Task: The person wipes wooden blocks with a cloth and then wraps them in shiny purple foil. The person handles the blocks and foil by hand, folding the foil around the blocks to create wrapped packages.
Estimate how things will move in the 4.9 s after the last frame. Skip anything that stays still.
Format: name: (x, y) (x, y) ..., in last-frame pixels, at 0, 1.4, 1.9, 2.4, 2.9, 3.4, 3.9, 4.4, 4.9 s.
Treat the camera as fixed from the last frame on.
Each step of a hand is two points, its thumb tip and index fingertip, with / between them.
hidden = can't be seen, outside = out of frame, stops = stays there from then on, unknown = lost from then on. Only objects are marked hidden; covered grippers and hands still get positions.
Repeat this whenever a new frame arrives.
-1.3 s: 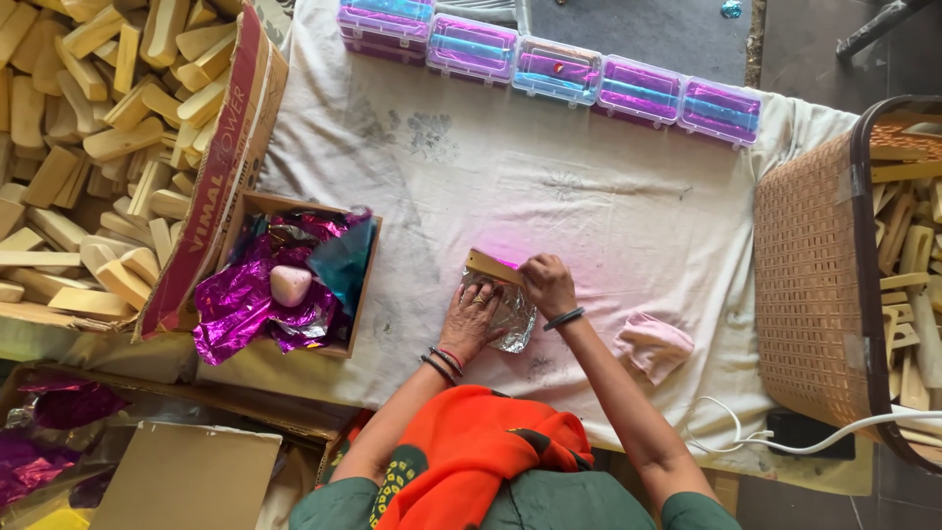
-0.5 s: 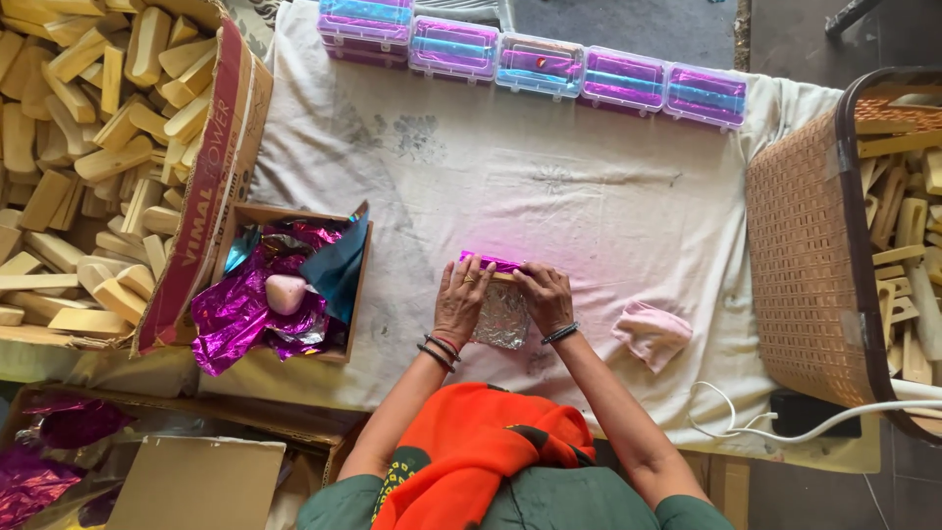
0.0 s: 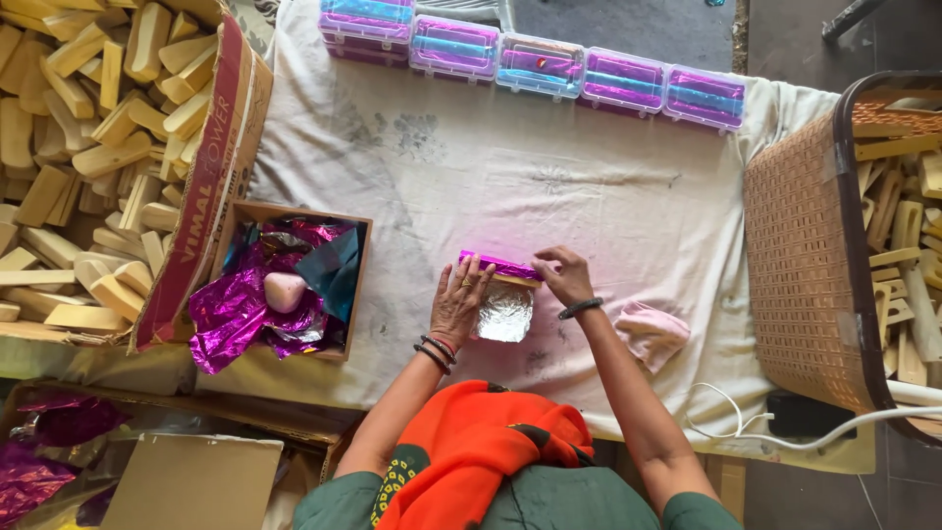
wooden block: (508, 277) (503, 278) (503, 277) (510, 257) (507, 259) (516, 264) (520, 267) (509, 263) (504, 267)
purple and silver foil sheet: (502, 299) (501, 295) (501, 295) (502, 270) (502, 273) (512, 280) (519, 280) (515, 276) (503, 276)
left hand: (468, 291)/(492, 262) (487, 284)/(492, 253) (477, 272)/(486, 256) (510, 331)/(508, 306) (513, 322)/(505, 305) (500, 259)/(505, 252) (504, 269)/(507, 263) (501, 283)/(505, 262) (500, 331)/(501, 303)
right hand: (533, 263)/(536, 257) (518, 292)/(519, 269) (522, 290)/(522, 268) (535, 277)/(537, 253) (539, 275)/(535, 255) (534, 274)/(533, 257) (548, 280)/(555, 267) (525, 272)/(530, 256) (523, 278)/(529, 267)

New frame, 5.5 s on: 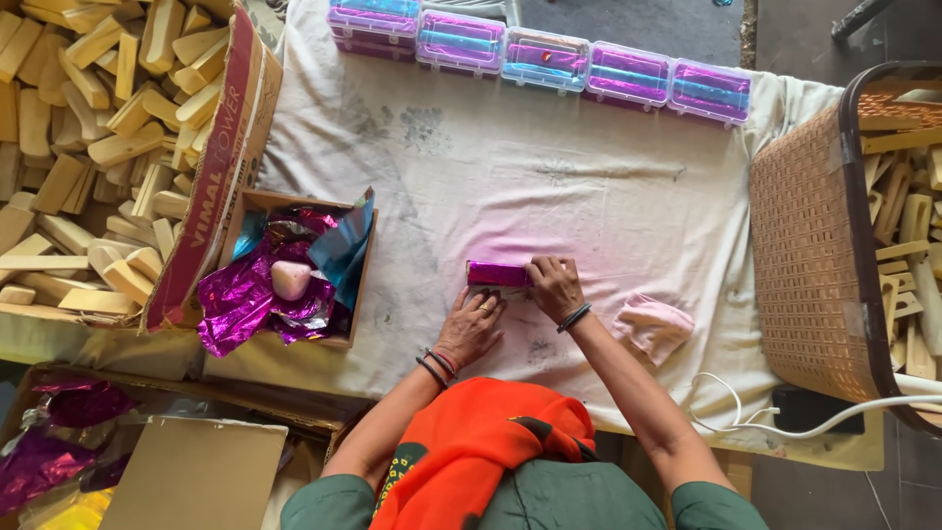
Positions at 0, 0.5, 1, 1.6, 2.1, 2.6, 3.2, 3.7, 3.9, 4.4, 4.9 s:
wooden block: (500, 275) (512, 278) (517, 287) (512, 289) (507, 291) (506, 297) (585, 255) (660, 241) stops
purple and silver foil sheet: (499, 277) (512, 280) (517, 287) (512, 289) (507, 291) (506, 297) (585, 255) (660, 241) (661, 243) (661, 239) (656, 236)
left hand: (501, 331)/(503, 302) (499, 291)/(497, 271) (490, 287)/(493, 280) (491, 295)/(486, 276) (491, 298)/(480, 270) (482, 308)/(474, 281) (470, 308)/(460, 287) (469, 309)/(457, 290) (468, 309)/(457, 290) (468, 307)/(457, 286) (511, 321)/(505, 302)
right hand: (530, 276)/(526, 263) (533, 295)/(530, 269) (538, 301)/(535, 276) (553, 305)/(558, 281) (533, 296)/(540, 284) (534, 316)/(537, 291) (596, 287)/(612, 272) (657, 270)/(679, 265) (654, 275)/(680, 266) (656, 304)/(690, 293) (642, 263)/(664, 248)

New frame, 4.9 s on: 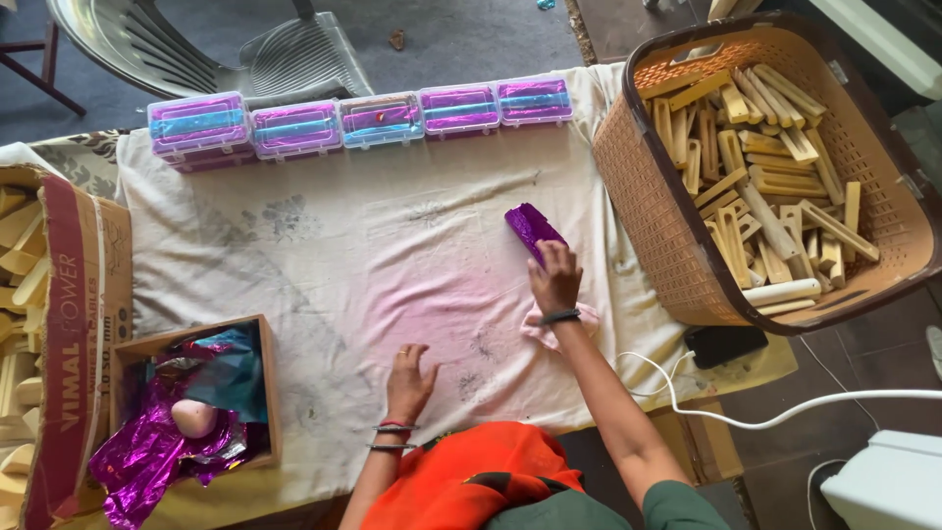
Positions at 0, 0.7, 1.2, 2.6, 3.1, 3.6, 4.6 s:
wooden block: (542, 238) (540, 235) (533, 242) (530, 251) (536, 243) (501, 276) (501, 276)
purple and silver foil sheet: (536, 234) (532, 234) (522, 242) (543, 237) (469, 293) (368, 401) (399, 435)
left hand: (434, 363)/(422, 348) (438, 368)/(444, 388) (433, 368)/(441, 390) (530, 260)/(501, 266) (443, 320)/(449, 320) (391, 390)/(399, 377) (393, 459)/(360, 441)
right hand: (529, 263)/(543, 243) (519, 271)/(510, 258) (542, 236)/(555, 230) (533, 270)/(541, 245) (533, 268)/(542, 247) (454, 314)/(449, 284) (394, 412)/(384, 417)

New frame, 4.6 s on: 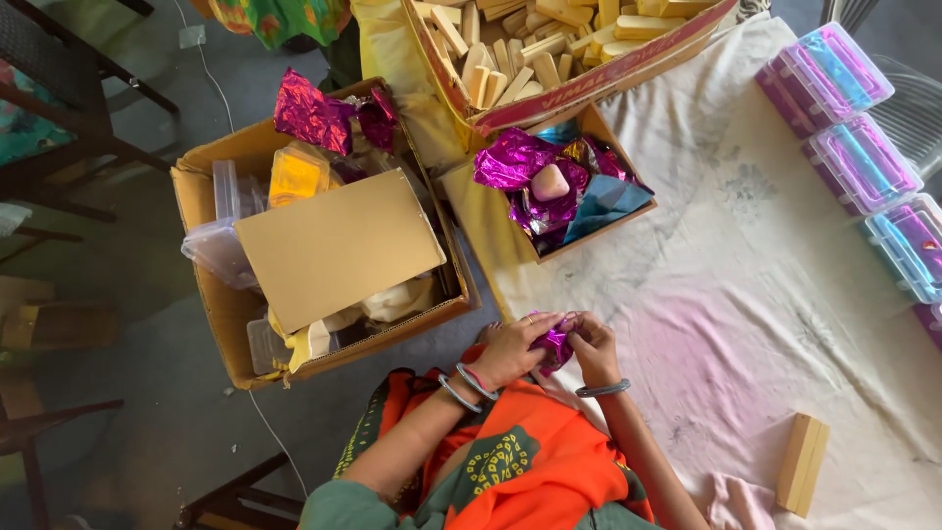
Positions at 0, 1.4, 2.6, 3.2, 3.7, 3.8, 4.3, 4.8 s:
purple and silver foil sheet: (552, 346) (291, 115) (320, 110) (347, 139) (363, 113) (359, 115) (361, 126) (362, 136)
crumpled purple foil scrap: (312, 113) (254, 95) (315, 90) hidden hidden hidden hidden hidden
left hand: (549, 351)/(562, 316) (357, 111)/(328, 111) (361, 113)/(343, 95) (359, 106)/(384, 121) (365, 126)/(350, 111) (365, 121)/(350, 111) (400, 142)/(387, 140) (365, 123)/(369, 129)
right hand: (572, 336)/(567, 328) (583, 325)/(585, 320) (581, 321)/(585, 317) (580, 326)/(582, 322) (586, 321)/(588, 318) (585, 321)/(588, 317) (584, 331)/(587, 327) (580, 313)/(584, 309)

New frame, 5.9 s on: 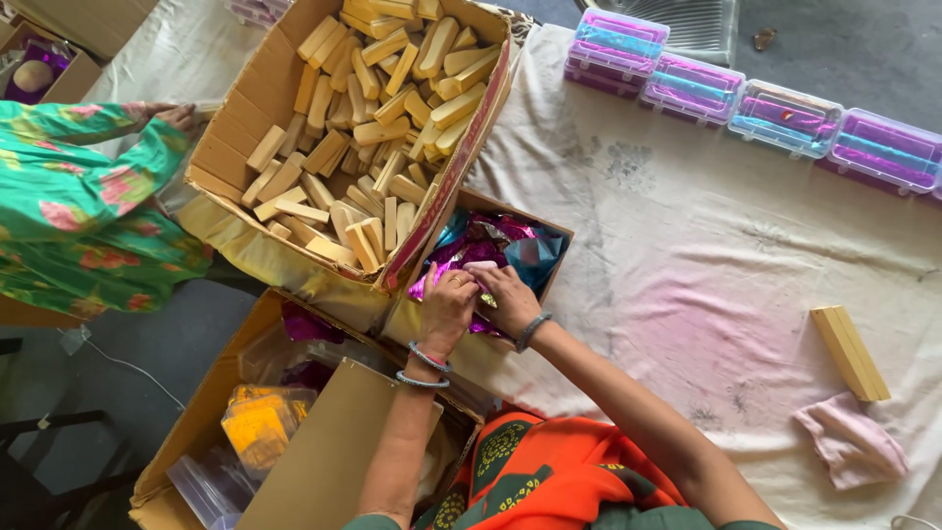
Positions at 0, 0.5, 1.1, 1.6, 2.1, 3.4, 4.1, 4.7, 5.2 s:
purple and silver foil sheet: (449, 283) (471, 286) (517, 303) (658, 324) (663, 328) (677, 329) (681, 330) (704, 327) (700, 327)
pale pink stone: (480, 271) (480, 271) (466, 248) (472, 242) (486, 245) (475, 224) (487, 233) stops
left hand: (476, 292)/(478, 288) (452, 301)/(452, 305) (473, 270)/(464, 246) (478, 266)/(468, 223) (501, 271)/(493, 237) (477, 250)/(483, 206) (561, 272)/(564, 263) (678, 365)/(676, 353) (684, 381)/(675, 359)
right hand: (477, 304)/(472, 276) (503, 281)/(501, 278) (562, 328)/(553, 317) (703, 348)/(700, 348) (703, 355)/(700, 354) (715, 358)/(709, 356) (729, 349)/(724, 349) (738, 345)/(733, 352) (740, 328)/(750, 340)

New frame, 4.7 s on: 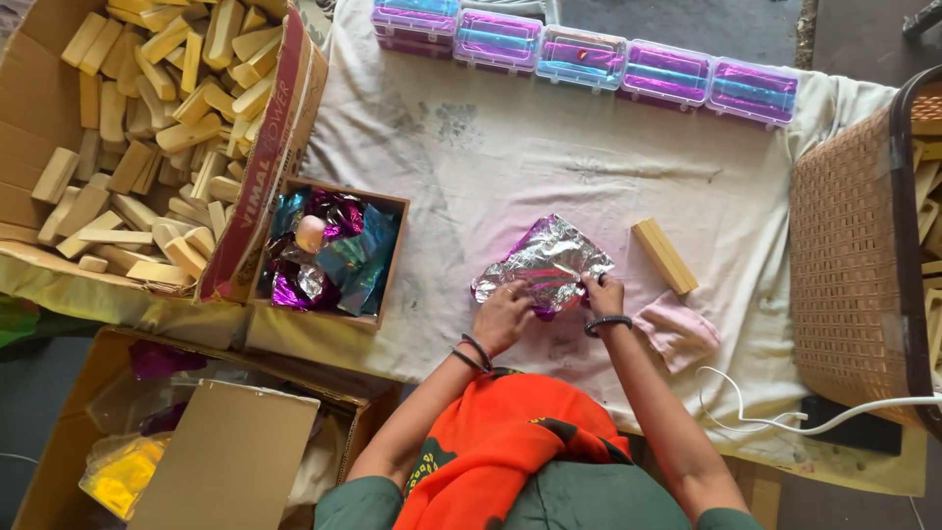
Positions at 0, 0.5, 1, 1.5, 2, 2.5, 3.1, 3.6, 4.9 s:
purple and silver foil sheet: (545, 266) (545, 267) (554, 284) (552, 285) (554, 277) (547, 275) (542, 287) (557, 279) (555, 284)
pink cloth: (676, 330) (676, 330) (676, 330) (660, 327) (545, 278) (531, 275) (571, 240) (569, 288) (541, 264)
left hand: (529, 308)/(526, 297) (541, 320)/(532, 302) (559, 374)/(572, 336) (558, 380)/(559, 352) (549, 386)/(551, 342) (547, 383)/(553, 343) (552, 383)/(559, 349) (543, 286)/(546, 276) (548, 341)/(534, 265)
right hand: (585, 272)/(582, 280) (584, 256)/(595, 264) (594, 258)/(602, 263) (659, 336)/(673, 322) (542, 284)/(539, 267) (523, 292)/(510, 273) (567, 246)/(567, 232) (566, 298)/(558, 277) (547, 265)/(549, 255)

